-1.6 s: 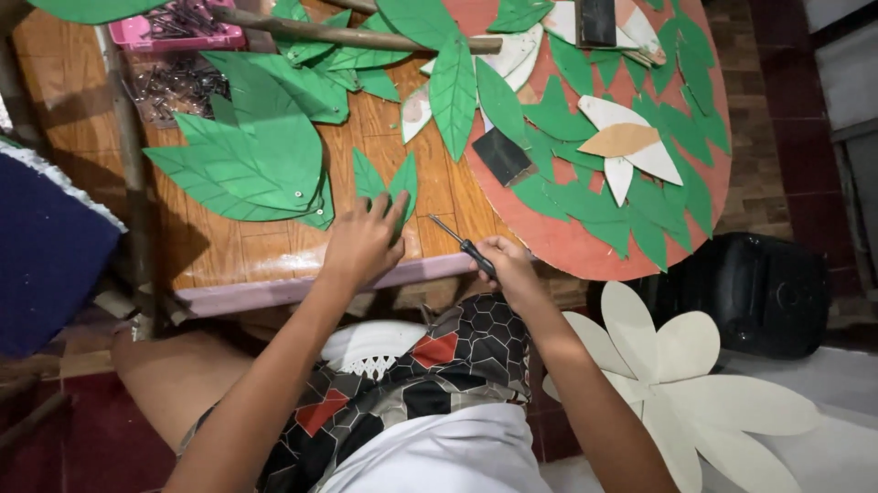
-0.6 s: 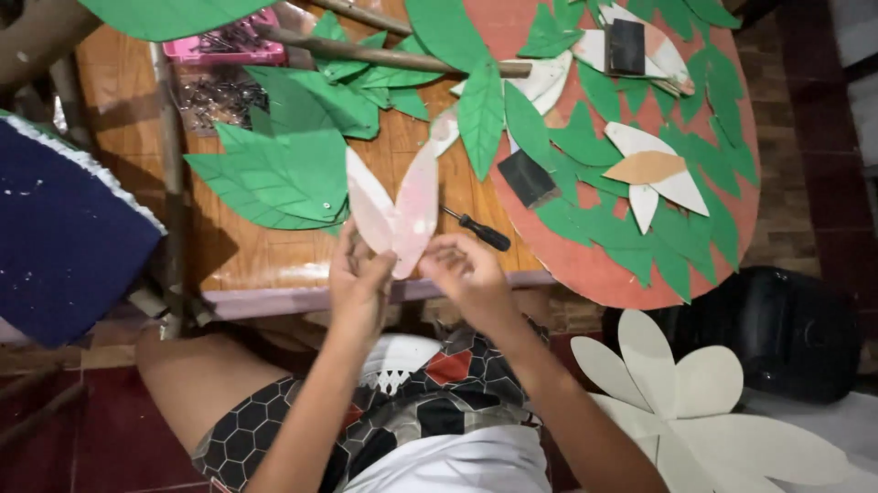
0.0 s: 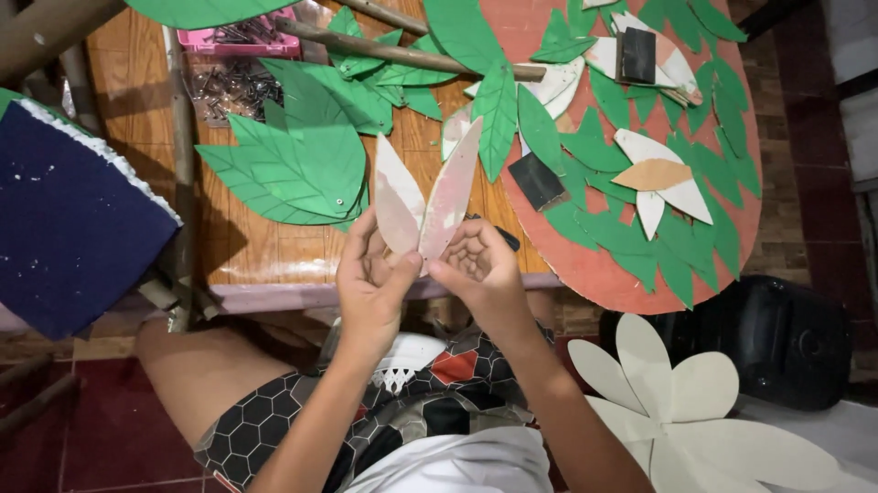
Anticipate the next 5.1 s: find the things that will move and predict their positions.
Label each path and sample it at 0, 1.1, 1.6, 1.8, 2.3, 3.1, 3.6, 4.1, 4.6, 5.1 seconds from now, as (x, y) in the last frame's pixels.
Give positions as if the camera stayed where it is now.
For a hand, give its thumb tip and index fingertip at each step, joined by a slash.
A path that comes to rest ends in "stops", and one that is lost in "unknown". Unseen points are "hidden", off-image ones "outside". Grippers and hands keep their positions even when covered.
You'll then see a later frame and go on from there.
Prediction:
small joined pair of green leaves: (424, 205) (476, 223) (417, 228) (410, 222) (382, 222) (414, 228) (415, 226) (404, 242) (481, 263) (482, 263)
left hand: (416, 256)/(377, 200) (452, 273)/(450, 237) (429, 271)/(414, 254) (427, 265)/(407, 247) (413, 269)/(395, 236) (412, 267)/(409, 250) (429, 282)/(415, 253) (423, 290)/(410, 262) (404, 295)/(404, 273) (384, 287)/(381, 262)
right hand: (427, 265)/(446, 243) (447, 270)/(445, 248) (434, 277)/(433, 250) (432, 273)/(431, 253) (424, 279)/(428, 259) (437, 280)/(434, 270) (443, 280)/(441, 270) (427, 293)/(435, 302) (489, 301)/(488, 306) (484, 297)/(486, 304)

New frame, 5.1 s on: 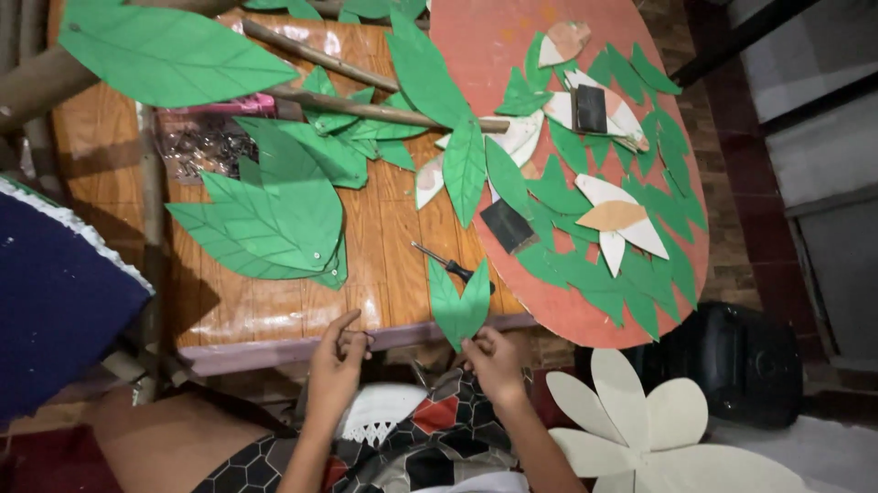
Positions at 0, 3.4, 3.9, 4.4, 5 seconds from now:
left hand: (364, 337)/(359, 311) (377, 292)/(379, 288) (374, 289)/(379, 285) stops

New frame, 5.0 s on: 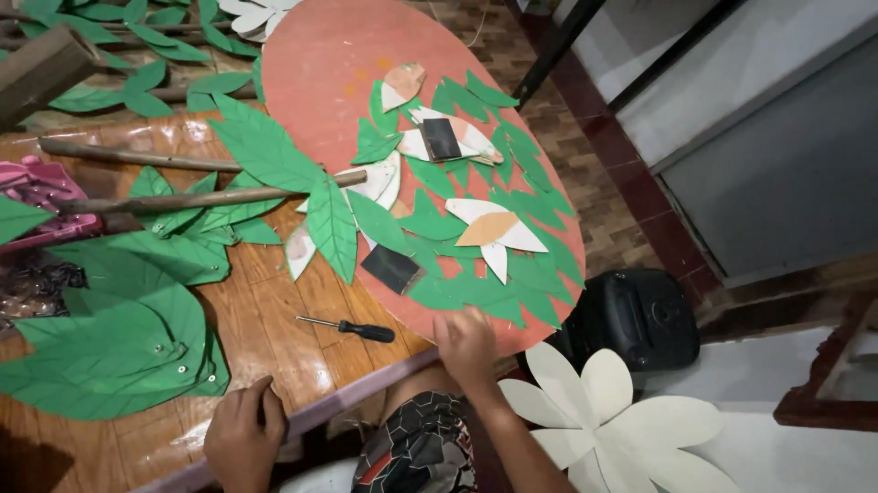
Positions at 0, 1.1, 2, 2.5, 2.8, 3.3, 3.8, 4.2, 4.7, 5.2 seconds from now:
small green leaf cutout: (376, 222) (286, 321) (304, 319) stops
large green leaf with white back: (379, 181) (379, 181) (379, 181) (360, 189) (362, 173) (450, 186) (442, 208) (511, 193) (508, 201) (423, 256)
black rectangular block: (391, 268) (391, 268) (409, 263) (422, 244) (422, 244) (422, 244) (422, 244) (422, 244) (422, 244) hidden
small lavender-backed leaf: hidden (367, 213) (396, 195) hidden hidden hidden hidden hidden hidden hidden
large green leaf with white back: hidden hidden (373, 212) (373, 212) (372, 198) (403, 190) (411, 196) stops
left hand: (259, 388)/(268, 378) (280, 345)/(284, 361) (288, 341)/(288, 358) (288, 340)/(288, 355) (288, 341)/(287, 356) (287, 342)/(284, 354) (286, 341)/(284, 349) (285, 342)/(281, 351) (289, 348)/(291, 351) (283, 344)/(283, 345)
right hand: (444, 318)/(457, 342) (348, 301)/(347, 284) (391, 214)/(401, 187) (390, 219)/(363, 166) (393, 191)/(385, 181) (466, 171)/(463, 170) (464, 235)/(475, 223) (523, 216)/(535, 219) (521, 235)/(530, 232) (432, 274)/(443, 274)

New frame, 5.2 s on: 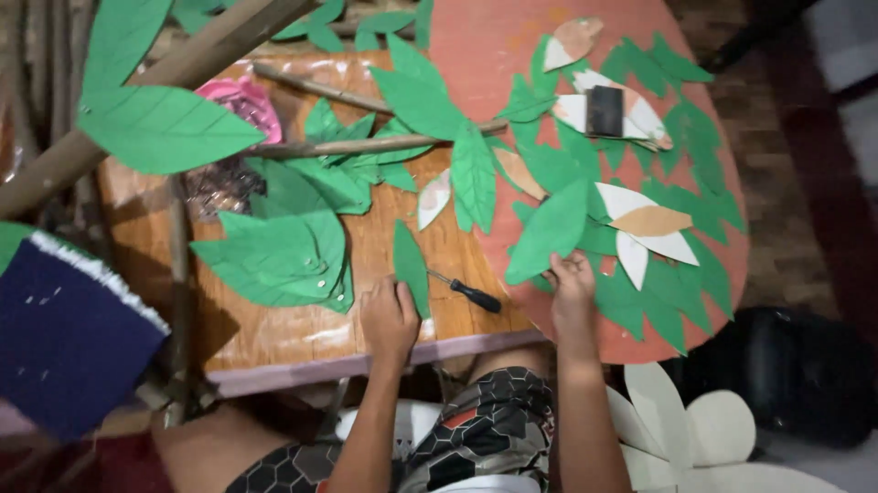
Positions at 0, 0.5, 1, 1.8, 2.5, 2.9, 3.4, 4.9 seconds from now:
large green leaf with white back: (549, 233) (545, 232) (542, 236) (541, 237) (541, 261) (541, 261) (541, 261) (486, 256)
large green leaf with orange-white back: (571, 44) (571, 44) (571, 44) (571, 44) (571, 44) (574, 38) (570, 73) (408, 297)
left hand: (402, 284)/(402, 284) (415, 287)/(410, 286) (416, 288)/(411, 287) (416, 288)/(412, 289) (411, 282)/(406, 275) (414, 279)/(408, 274) (420, 293)/(413, 293) (433, 345)/(399, 298)
right hand: (554, 253)/(565, 256) (547, 254)/(561, 254) (543, 259)/(559, 257) (550, 257)/(560, 258) (557, 81)/(577, 70) (545, 65)/(573, 60) (646, 40)/(632, 49) (482, 303)/(490, 285)

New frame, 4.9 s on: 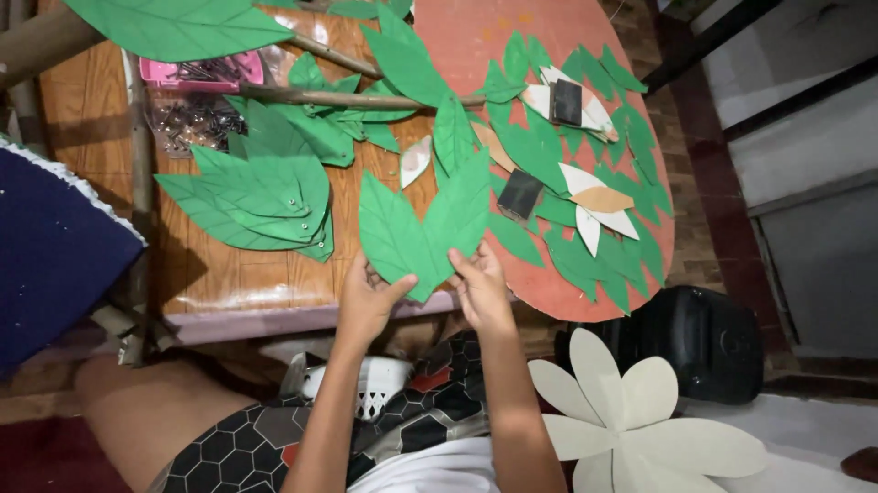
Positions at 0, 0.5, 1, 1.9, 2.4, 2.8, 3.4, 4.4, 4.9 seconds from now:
large green leaf with white back: (457, 219) (449, 223) (448, 221) (452, 220) (453, 222) (484, 216) (457, 214) (462, 209) (455, 214)
large green leaf with orange-white back: (394, 236) (383, 228) (383, 227) (392, 229) (389, 229) (370, 223) (385, 221) stops
left hand: (417, 280)/(383, 238) (403, 273)/(376, 236) (399, 270)/(369, 229) (411, 284)/(381, 229) (407, 284)/(378, 234) (394, 275)/(375, 245) (396, 272)/(381, 240) (412, 289)/(377, 238) (401, 294)/(367, 243)
right hand: (456, 256)/(463, 241) (442, 254)/(451, 232) (429, 270)/(448, 229) (416, 283)/(454, 230) (427, 269)/(459, 227) (468, 276)/(494, 247) (431, 266)/(461, 225) (434, 264)/(463, 225) (420, 278)/(435, 252)

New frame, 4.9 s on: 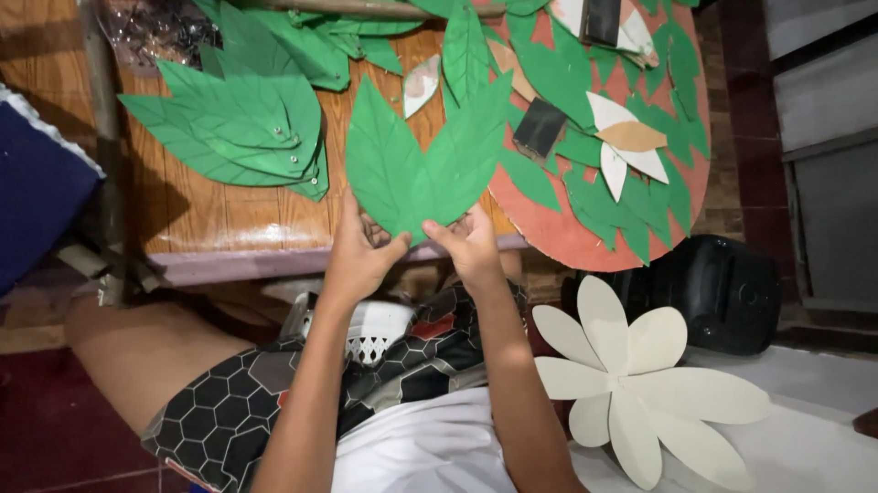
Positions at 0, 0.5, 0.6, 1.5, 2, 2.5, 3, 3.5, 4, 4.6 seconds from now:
black-handled screwdriver: hidden hidden hidden (453, 183) (473, 171) (482, 174) (480, 202) (441, 195) (439, 202) (488, 196)
small green leaf cutout: hidden hidden hidden (420, 164) (420, 164) (466, 163) (519, 144) stops
large green leaf with white back: (465, 152) (469, 148) (467, 148) (361, 115) (340, 109) (377, 133) (448, 154) (456, 146) stops
large green leaf with orange-white back: (384, 157) (381, 150) (381, 149) (271, 131) (245, 136) (275, 149) (401, 169) (401, 157) stops
left hand: (404, 240)/(365, 183) (412, 229)/(372, 182) (410, 231)/(371, 185) (339, 214)/(276, 179) (328, 209)/(245, 176) (358, 231)/(294, 205) (411, 226)/(372, 183) (418, 219)/(380, 180) (412, 210)/(375, 170) (187, 55)/(193, 47)
right hand: (424, 224)/(441, 194) (428, 217)/(444, 192) (426, 217)/(442, 193) (458, 196)/(456, 182) (454, 183)/(475, 182) (460, 181)/(478, 171) (475, 207)/(488, 189) (444, 208)/(444, 179) (444, 211)/(441, 187) (468, 190)/(486, 171)

